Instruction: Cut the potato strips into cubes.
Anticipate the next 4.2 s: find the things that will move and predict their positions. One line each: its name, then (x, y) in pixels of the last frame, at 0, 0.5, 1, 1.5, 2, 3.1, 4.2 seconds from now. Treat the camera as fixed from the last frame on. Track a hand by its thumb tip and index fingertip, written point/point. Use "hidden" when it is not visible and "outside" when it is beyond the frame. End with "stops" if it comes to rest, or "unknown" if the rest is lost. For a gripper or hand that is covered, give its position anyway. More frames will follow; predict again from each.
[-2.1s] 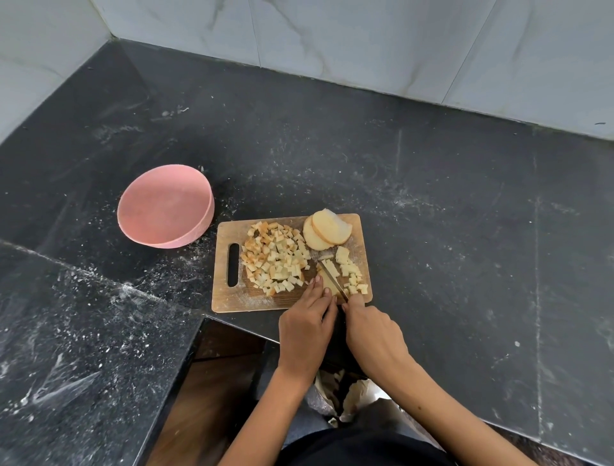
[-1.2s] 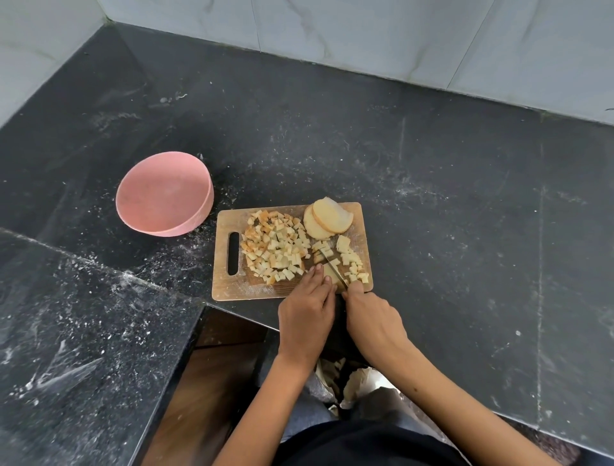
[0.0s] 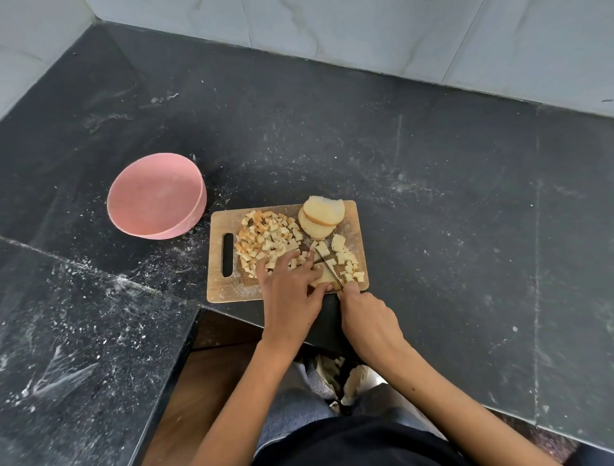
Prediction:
yellow-handled knife: (335, 275) (340, 283) (346, 292) (342, 283) (352, 292) (327, 267) (341, 291)
potato strips: (324, 272) (325, 266) (324, 264) (318, 256) stops
left hand: (327, 285)/(322, 271) (327, 281)/(324, 281) (327, 283)/(324, 281) (319, 269)/(317, 271) (325, 272)/(318, 277) (317, 276)/(315, 265) (318, 273)/(314, 262)
right hand: (350, 296)/(348, 291) (347, 297)/(353, 294) (351, 305)/(361, 315) (350, 296)/(357, 296) (358, 306)/(370, 321) (334, 280)/(341, 288) (349, 305)/(357, 314)

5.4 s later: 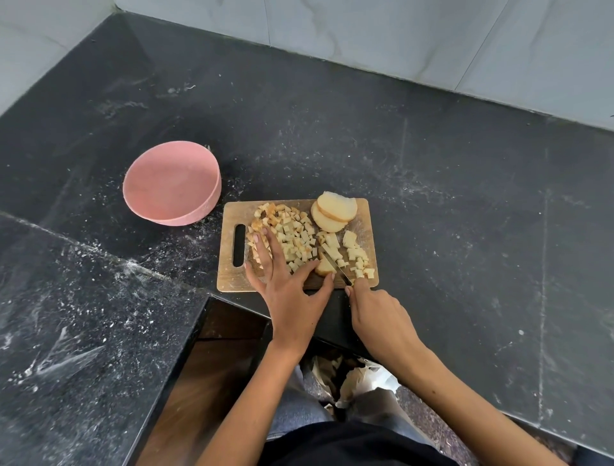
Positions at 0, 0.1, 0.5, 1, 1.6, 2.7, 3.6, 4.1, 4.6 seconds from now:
yellow-handled knife: (342, 275) (340, 272) (346, 283) (354, 294) (358, 293) (341, 282) (346, 291) (350, 292) (341, 271)
left hand: (329, 270)/(321, 263) (330, 269)/(322, 264) (327, 270)/(322, 264) (326, 271)/(320, 265) (326, 268)/(321, 266) (325, 270)/(322, 271) (321, 272)/(321, 275) (317, 265)/(312, 261) (333, 272)/(331, 257)
right hand: (346, 285)/(358, 296) (345, 283)/(355, 295) (352, 295)/(359, 294) (361, 308)/(370, 318) (364, 305)/(376, 318) (347, 294)/(356, 299) (352, 303)/(360, 312) (357, 305)/(368, 316) (348, 271)/(355, 277)

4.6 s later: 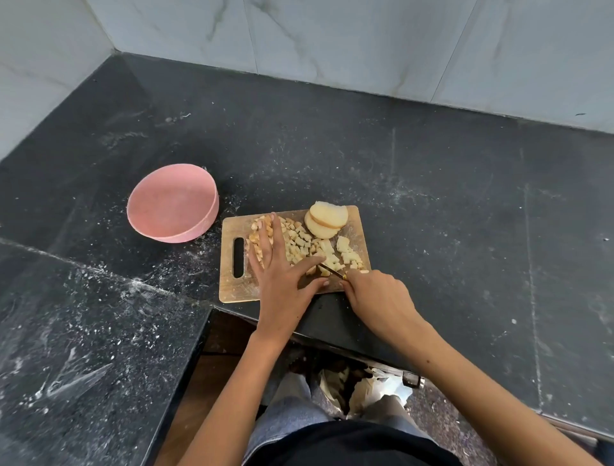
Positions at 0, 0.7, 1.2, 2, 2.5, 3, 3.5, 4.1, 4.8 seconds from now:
yellow-handled knife: (336, 274) (356, 283) (347, 293) (368, 273) (347, 235) (346, 243) (348, 217) (336, 219) (340, 229)
left hand: (328, 276)/(326, 261) (325, 276)/(322, 281) (320, 278)/(318, 283) (304, 262)/(308, 252) (333, 286)/(322, 270) (326, 276)/(324, 272) (300, 253)/(306, 246) (317, 270)/(312, 261) (271, 258)/(274, 250)
right hand: (342, 273)/(350, 278) (362, 295)/(373, 312) (352, 303)/(365, 316) (362, 291)/(383, 300) (336, 274)/(344, 261) (332, 285)/(344, 273) (351, 244)/(345, 241) (347, 248)/(337, 247) (334, 273)/(338, 256)

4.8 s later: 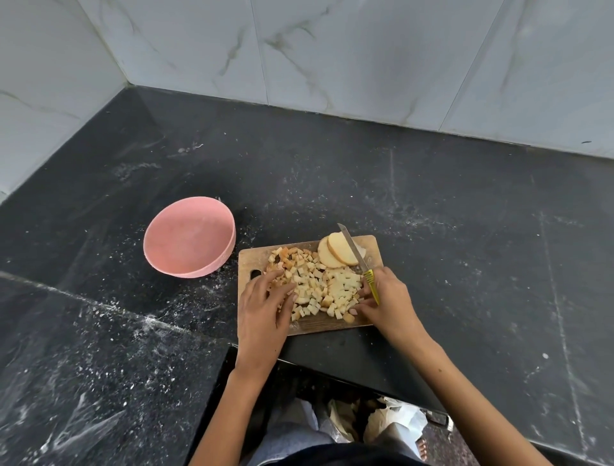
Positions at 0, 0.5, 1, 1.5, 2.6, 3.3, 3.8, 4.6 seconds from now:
yellow-handled knife: (361, 261) (362, 266) (374, 263) (397, 248) (380, 249) (377, 252) (385, 246) (420, 286)
oval potato slice: (344, 248) (344, 248) (348, 249) (353, 251) (286, 253) (273, 261) (277, 264) (377, 297)
left hand: (292, 294)/(294, 285) (319, 275)/(320, 270) (352, 263)/(341, 235) (356, 257)/(343, 239) (277, 254)/(265, 252) (261, 259)/(250, 261) (265, 264)/(253, 265) (376, 277)/(374, 271)
right hand: (355, 307)/(361, 290) (343, 316)/(357, 302) (361, 306)/(372, 292) (377, 279)/(392, 279) (373, 286)/(383, 284) (368, 286)/(379, 284) (367, 282)/(377, 277) (410, 296)/(414, 312)

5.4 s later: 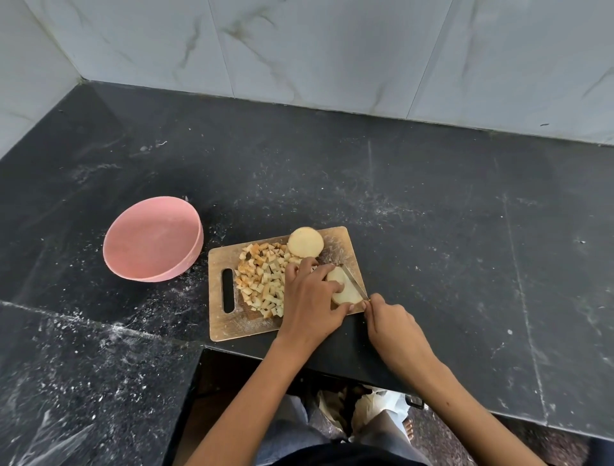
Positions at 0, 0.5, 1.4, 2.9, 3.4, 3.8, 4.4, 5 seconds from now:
yellow-handled knife: (358, 286) (358, 284) (367, 293) (346, 283) (376, 329) (356, 288) (360, 311) (347, 287)
left hand: (349, 312)/(338, 296) (345, 311)/(337, 298) (345, 310)/(336, 300) (342, 304)/(339, 307) (342, 304)/(338, 306) (341, 299)/(335, 289) stops
right hand: (365, 300)/(370, 314) (366, 304)/(369, 312) (371, 305)/(379, 321) (355, 296)/(357, 300) (384, 345)/(390, 358) (362, 301)/(369, 315) (368, 326)/(373, 337) (354, 298)/(358, 309)

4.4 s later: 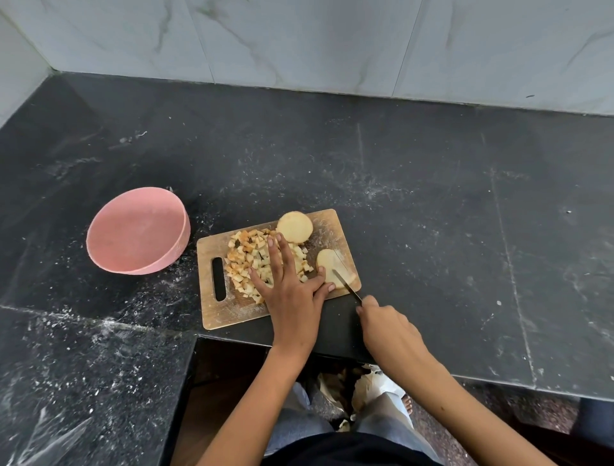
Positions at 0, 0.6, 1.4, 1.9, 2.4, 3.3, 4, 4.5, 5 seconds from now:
yellow-handled knife: (351, 291) (338, 268) (363, 315) (336, 285) (335, 279) (362, 310) (390, 287) (368, 256) (362, 235)
left hand: (328, 283)/(328, 282) (328, 282)/(329, 280) (326, 281)/(324, 280) (325, 282)/(327, 290) (325, 281)/(325, 289) (324, 282)/(325, 287) (331, 281)/(355, 249) (334, 282)/(352, 252) (341, 271)/(339, 237)
right hand: (360, 305)/(366, 315) (345, 279)/(350, 289) (370, 332)/(379, 343) (342, 295)/(347, 297) (344, 292)/(349, 294) (375, 325)/(379, 331) (392, 301)/(400, 320) (343, 292)/(363, 284) (350, 273)/(360, 260)

